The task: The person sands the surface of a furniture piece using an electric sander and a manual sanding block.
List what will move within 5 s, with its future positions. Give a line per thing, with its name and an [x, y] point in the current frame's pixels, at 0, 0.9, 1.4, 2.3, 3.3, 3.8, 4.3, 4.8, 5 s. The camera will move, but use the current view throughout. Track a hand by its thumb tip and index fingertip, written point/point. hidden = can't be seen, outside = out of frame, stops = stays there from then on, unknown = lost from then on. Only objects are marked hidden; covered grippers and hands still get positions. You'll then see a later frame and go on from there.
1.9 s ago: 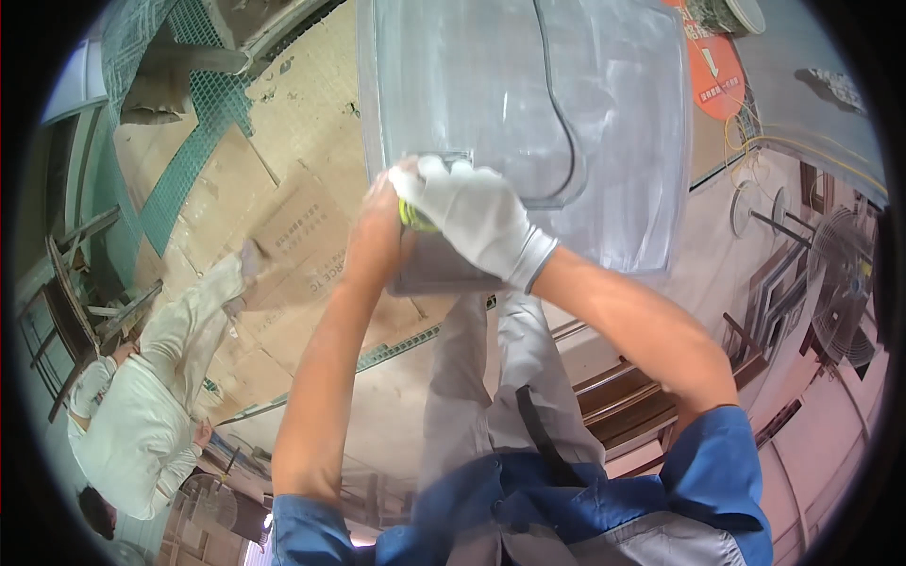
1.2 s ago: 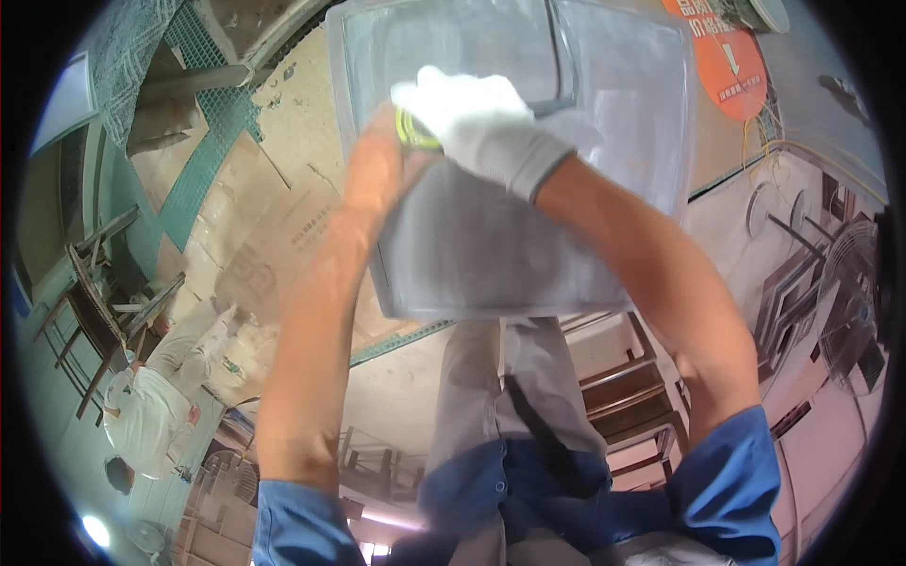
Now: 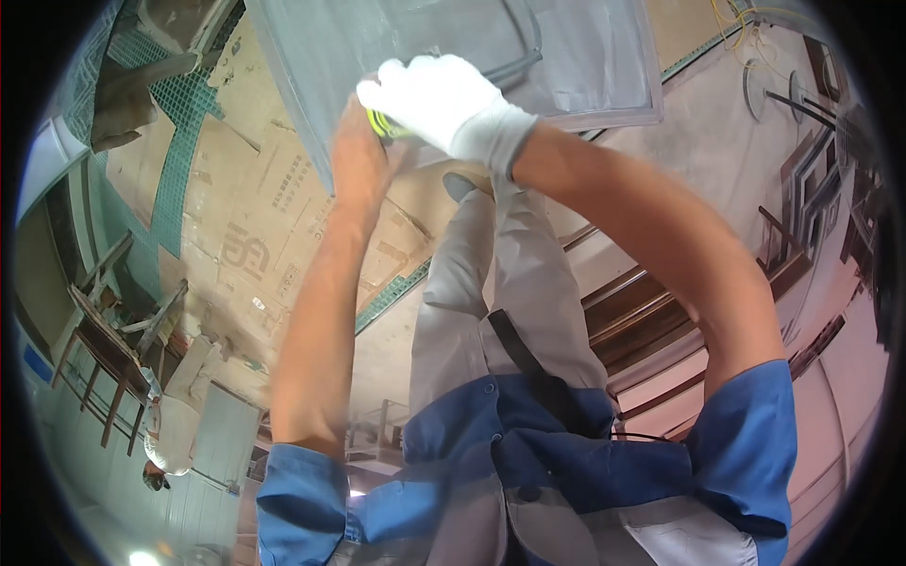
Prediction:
green and black electric sander: [392, 116] [401, 33] outside [447, 52] [467, 95] [468, 68] [527, 100] outside outside
left hand: [405, 136]/[379, 84] [413, 60]/[390, 33] [359, 19]/outside [447, 80]/[433, 25] [472, 117]/[446, 66] [482, 85]/[452, 43] [521, 116]/[504, 60] outside outside
right hand: [401, 112]/[380, 95] [402, 17]/[385, 4] outside [439, 32]/[427, 13] [467, 87]/[441, 77] [488, 64]/[457, 41] [534, 82]/[517, 66] outside outside

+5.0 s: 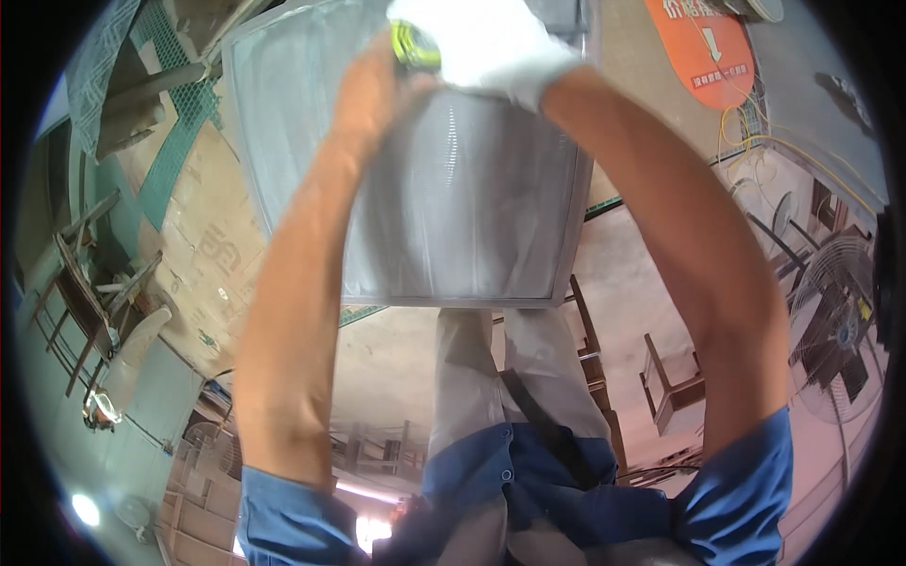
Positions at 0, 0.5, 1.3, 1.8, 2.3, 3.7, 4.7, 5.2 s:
green and black electric sander: [419, 45] [461, 262] [428, 204] outside hidden hidden hidden hidden
pinkish-brown sanding block: hidden hidden hidden hidden hidden hidden [693, 104] [730, 183]
left hand: [439, 77]/[405, 42] [474, 289]/[443, 256] [574, 370]/[573, 364] [648, 310]/[649, 305] [630, 221]/[629, 220] unknown
right hand: [417, 64]/[398, 25] [475, 253]/[462, 241] [437, 202]/[410, 157] outside unknown

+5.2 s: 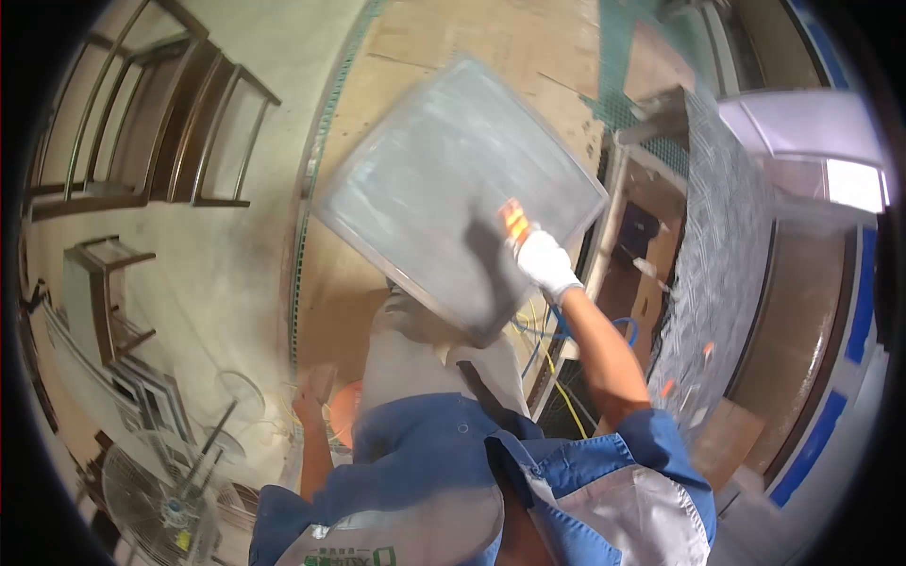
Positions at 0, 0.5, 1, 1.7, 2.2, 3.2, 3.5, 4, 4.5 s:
pinkish-brown sanding block: [320, 382] [328, 371] [346, 289] [348, 293] [416, 298] [542, 412] [579, 434] [524, 431] [513, 390]
orange air blow gun: [515, 224] [455, 116] [487, 232] [567, 257] [504, 377] [636, 529] hidden hidden hidden
left hand: [305, 380]/[308, 374] [320, 372]/[311, 369] [331, 291]/[332, 285] [332, 296]/[342, 290] [400, 300]/[413, 295] [528, 395]/[526, 390] [567, 425]/[567, 407] [506, 407]/[504, 394] [515, 366]/[514, 355]
right hand: [515, 230]/[523, 230] [455, 136]/[468, 156] [475, 255]/[492, 249] [562, 270]/[571, 276] [523, 400]/[522, 386] [662, 511]/[661, 516] [570, 435]/[586, 394] [531, 411]/[522, 400] [522, 361]/[520, 348]

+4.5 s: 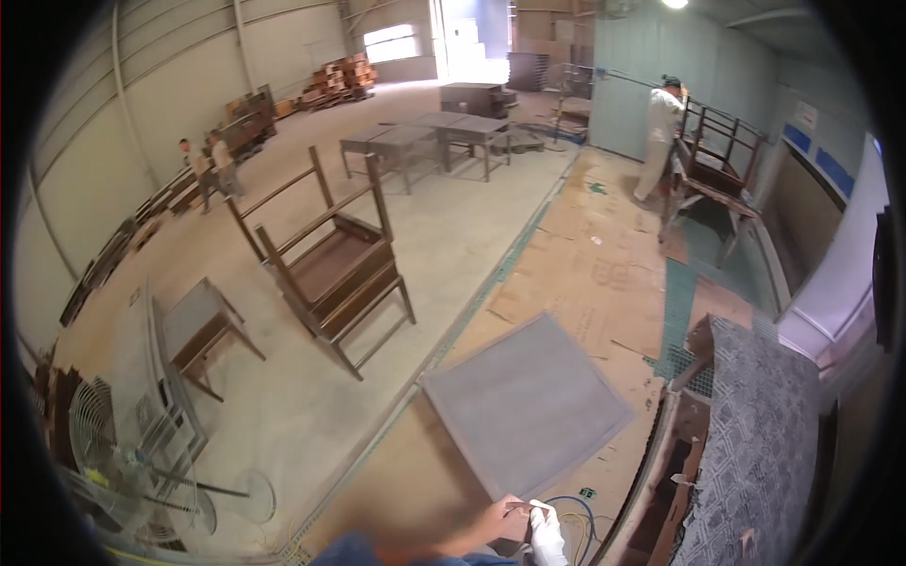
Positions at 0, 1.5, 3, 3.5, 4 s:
pinkish-brown sanding block: [517, 522] [593, 399] [545, 325] [543, 329] [558, 363]
left hand: [525, 513]/[528, 510] [511, 512]/[506, 517] [484, 389]/[466, 376] stops
right hand: [532, 511]/[534, 504] [594, 411]/[600, 382] [543, 332]/[551, 312] [539, 336]/[547, 317] [556, 371]/[562, 347]

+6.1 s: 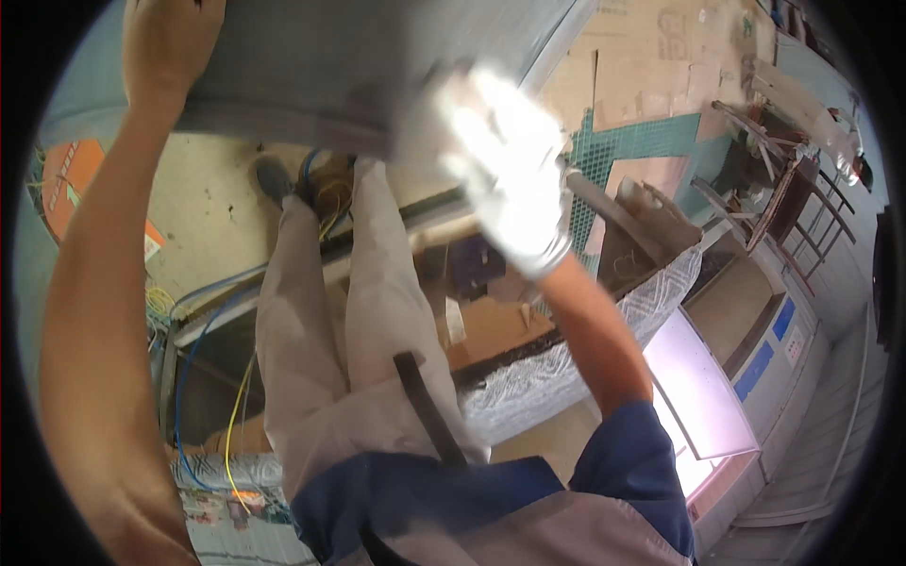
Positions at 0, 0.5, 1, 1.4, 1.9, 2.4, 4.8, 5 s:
pinkish-brown sanding block: [446, 110] [495, 77] [422, 192] [442, 152] [533, 5] outside [490, 158] [556, 54]
right hand: [448, 139]/[452, 85] [468, 105]/[535, 45] [396, 196]/[476, 150] [424, 142]/[502, 99] [512, 15]/outside outside [488, 155]/[524, 113] [514, 95]/[552, 66]

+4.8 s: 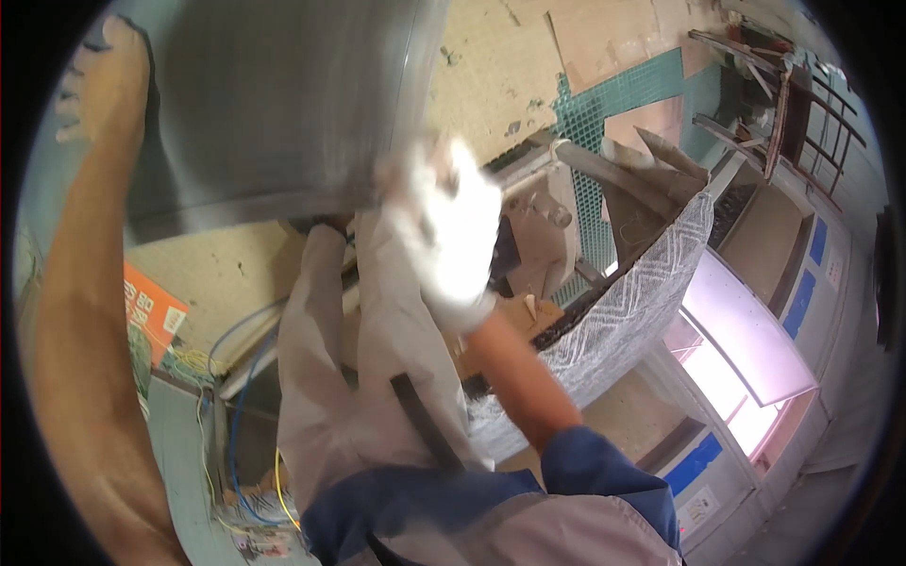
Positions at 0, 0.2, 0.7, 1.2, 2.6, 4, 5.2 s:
pinkish-brown sanding block: [403, 177] [439, 43] [381, 139] [398, 215] hidden outside outside
right hand: [405, 173]/[419, 120] [413, 102]/[439, 57] [372, 176]/[411, 106] [375, 230]/[408, 166] unknown

